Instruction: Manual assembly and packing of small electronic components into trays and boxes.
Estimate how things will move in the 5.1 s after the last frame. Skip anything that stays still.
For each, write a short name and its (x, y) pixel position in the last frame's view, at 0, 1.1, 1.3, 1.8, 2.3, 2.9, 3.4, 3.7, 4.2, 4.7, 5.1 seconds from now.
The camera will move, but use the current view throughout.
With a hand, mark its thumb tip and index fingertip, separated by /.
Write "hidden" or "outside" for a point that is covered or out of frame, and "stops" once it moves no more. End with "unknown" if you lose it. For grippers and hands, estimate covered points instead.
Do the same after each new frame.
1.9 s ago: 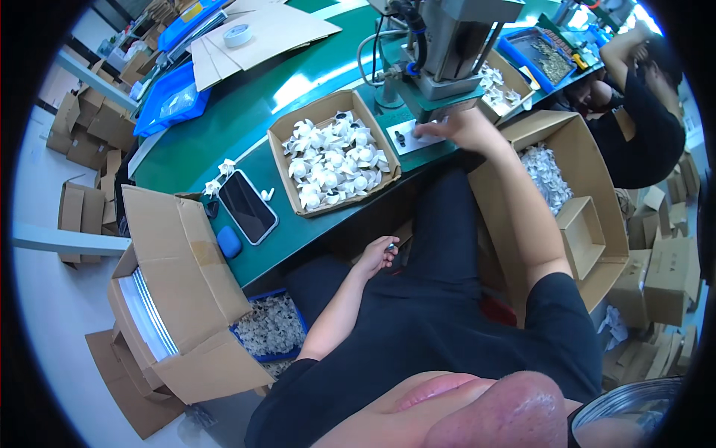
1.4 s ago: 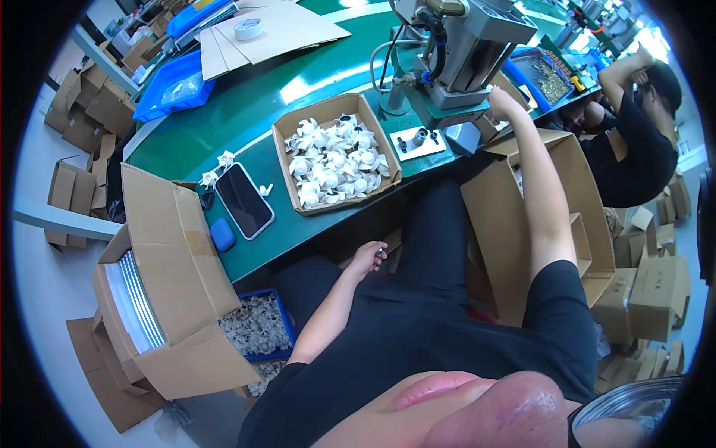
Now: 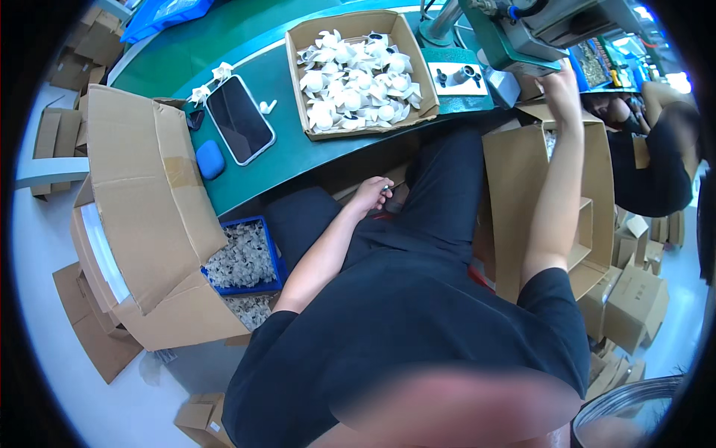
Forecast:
short stack of dark metal rings: (387, 188) (391, 189) (389, 189) (385, 190) (408, 169) hidden hidden hidden hidden hidden hidden
white plastic fan impeller: hidden (473, 72) (473, 72) (456, 95) hidden hidden hidden hidden hidden hidden hidden
white plastic fan impeller: hidden hidden hidden hidden hidden hidden hidden hidden hidden (477, 74) (460, 74)
left hand: (387, 181)/(392, 185) (391, 182)/(394, 186) (389, 179)/(391, 181) (387, 179)/(389, 180) (394, 155)/(402, 159) (392, 194)/(391, 196) (391, 198)/(385, 202) stops
right hand: (532, 66)/(525, 59) (497, 55)/(493, 57) (482, 74)/(480, 68) (441, 93)/(459, 79) (414, 179)/(411, 161) (454, 75)/(467, 73) (521, 52)/(524, 44) (513, 50)/(511, 41) (540, 40)/(535, 42) (486, 67)/(478, 62) (468, 66)/(462, 57)

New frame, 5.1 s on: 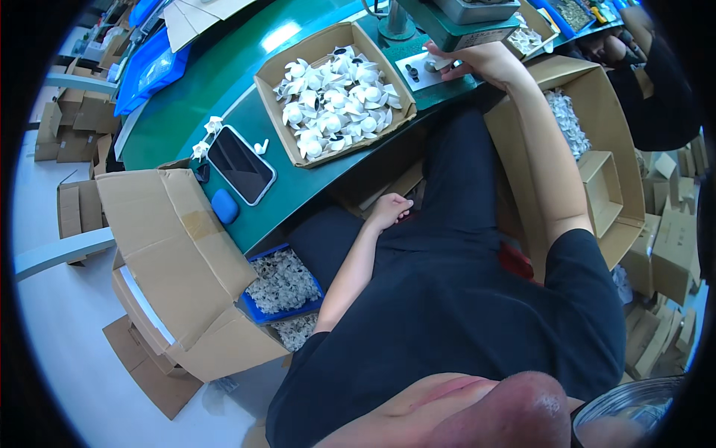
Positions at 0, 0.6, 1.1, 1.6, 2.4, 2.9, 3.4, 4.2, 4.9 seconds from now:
white plastic fan impeller: (437, 60) (433, 55) (441, 57) (381, 99) hidden hidden hidden hidden hidden
white plastic fan impeller: hidden hidden hidden hidden hidden hidden outside (440, 59) (434, 59)
left hand: (412, 201)/(408, 206) (415, 203)/(410, 207) (409, 198)/(405, 203) (399, 181)/(404, 185) (397, 185)/(405, 188) (389, 188)/(393, 192) (395, 188)/(397, 195) (402, 190)/(401, 194) (394, 191)/(394, 196)
right hand: (439, 51)/(431, 43) (460, 34)/(454, 33) (436, 62)/(445, 49) (391, 126)/(387, 100) (430, 68)/(440, 57) (464, 31)/(461, 26) (482, 5)/(486, 3) (439, 52)/(441, 59) (447, 68)/(443, 52)

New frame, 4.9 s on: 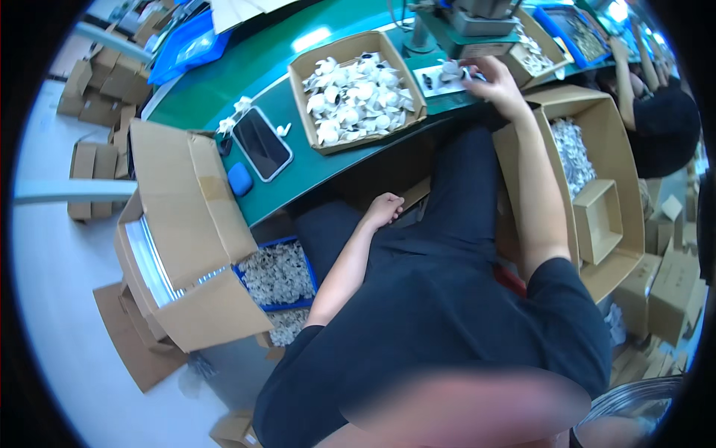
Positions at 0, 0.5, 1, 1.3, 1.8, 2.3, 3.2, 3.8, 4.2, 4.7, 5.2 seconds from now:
long stack of shiny metal rings: hidden hidden hidden hidden hidden hidden hidden (172, 212) (122, 321) (367, 222) (414, 225)
white plastic fan impeller: (451, 72) (389, 75) hidden hidden hidden hidden hidden hidden hidden hidden hidden
left hand: (402, 196)/(401, 201) (405, 195)/(405, 198) (333, 132)/(308, 121) (323, 276)/(326, 243) (178, 193)/(177, 201) (166, 182)/(170, 190) (168, 180)/(169, 187) (143, 197)/(154, 200) (82, 324)/(108, 311) (356, 190)/(386, 192) (416, 192)/(425, 215)
right hand: (461, 80)/(460, 66) (394, 71)/(397, 56) (426, 104)/(426, 96) (443, 122)/(439, 112) (420, 176)/(418, 167) (414, 196)/(414, 186) (405, 202)/(405, 194) (404, 204)/(401, 194) (401, 213)/(395, 214) (378, 207)/(360, 185) (452, 71)/(457, 61)

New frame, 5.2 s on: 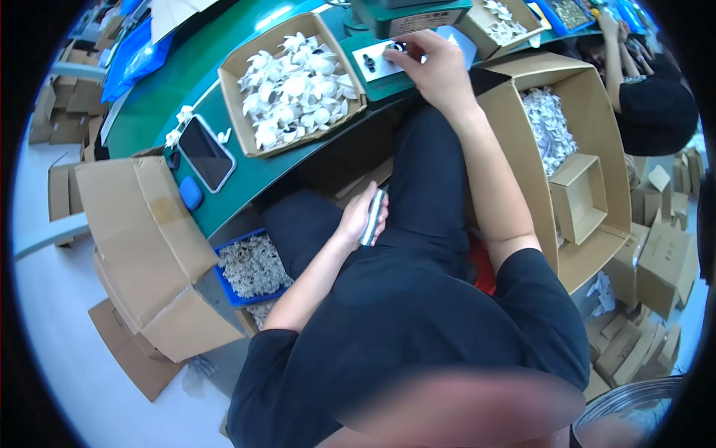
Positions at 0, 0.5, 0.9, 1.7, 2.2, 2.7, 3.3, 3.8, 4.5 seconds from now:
long stack of shiny metal rings: (373, 217) (360, 206) (359, 204) (357, 198) (357, 199) (358, 202) (361, 205) (332, 187) (348, 203)
white plastic fan impeller: hidden hidden hidden (401, 52) (402, 46) (359, 87) hidden hidden hidden
left hand: (372, 182)/(384, 205) (361, 178)/(371, 196) (357, 176)/(368, 192) (352, 172)/(364, 188) (352, 174)/(365, 188) (355, 179)/(369, 191) (362, 175)/(377, 198) (327, 163)/(345, 178) (346, 180)/(360, 190)
right hand: (397, 48)/(404, 35) (467, 7)/(467, 5) (470, 8)/(469, 5) (395, 46)/(409, 51) (421, 26)/(420, 22) (357, 93)/(368, 65) (372, 193)/(364, 181) (390, 70)/(396, 55) (499, 8)/(502, 4)

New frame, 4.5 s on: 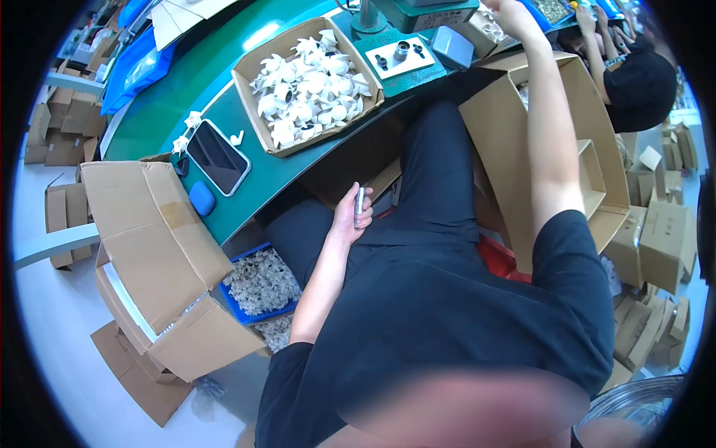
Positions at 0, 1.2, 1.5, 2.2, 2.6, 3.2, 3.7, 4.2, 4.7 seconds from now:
long stack of shiny metal rings: (359, 206) (361, 206) (363, 204) (364, 204) (366, 205) (359, 205) (366, 204) (376, 203) (367, 212)
white plastic fan impeller: hidden (408, 44) (402, 52) (406, 47) (418, 46) (392, 70) hidden hidden hidden
left hand: (355, 184)/(370, 193) (357, 182)/(370, 191) (360, 181)/(373, 191) (358, 179)/(372, 188) (363, 184)/(376, 193) (353, 186)/(368, 190) (359, 183)/(381, 198) (376, 181)/(397, 196) (372, 188)/(386, 198)
right hand: (486, 10)/(487, 6) (417, 54)/(419, 40) (409, 55)/(396, 45) (417, 51)/(408, 39) (443, 37)/(442, 33) (393, 69)/(396, 46) (381, 169)/(373, 157) (404, 56)/(411, 47) (454, 0)/(456, 1)

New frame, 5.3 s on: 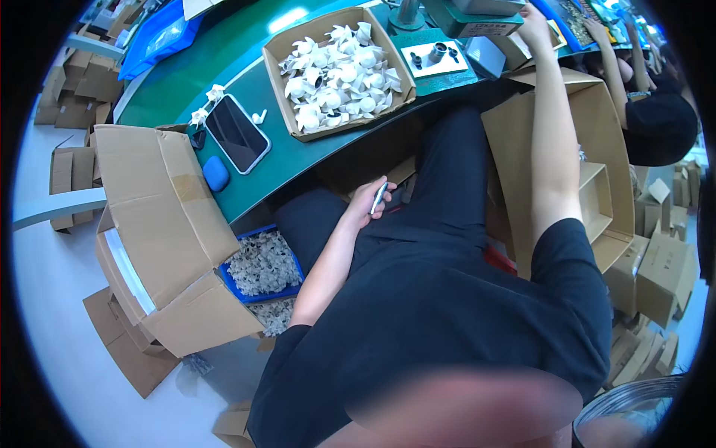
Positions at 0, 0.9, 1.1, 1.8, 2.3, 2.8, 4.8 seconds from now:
left hand: (382, 177)/(393, 188) (386, 174)/(397, 183) (387, 174)/(397, 184) (380, 173)/(389, 182) (366, 173)/(380, 180) (378, 167)/(393, 182) (391, 180)/(396, 190)
right hand: (504, 8)/(506, 8) (451, 46)/(461, 53) (447, 40)/(459, 49) (448, 27)/(445, 19) (446, 50)/(461, 42) (396, 144)/(388, 127) (502, 15)/(499, 14)

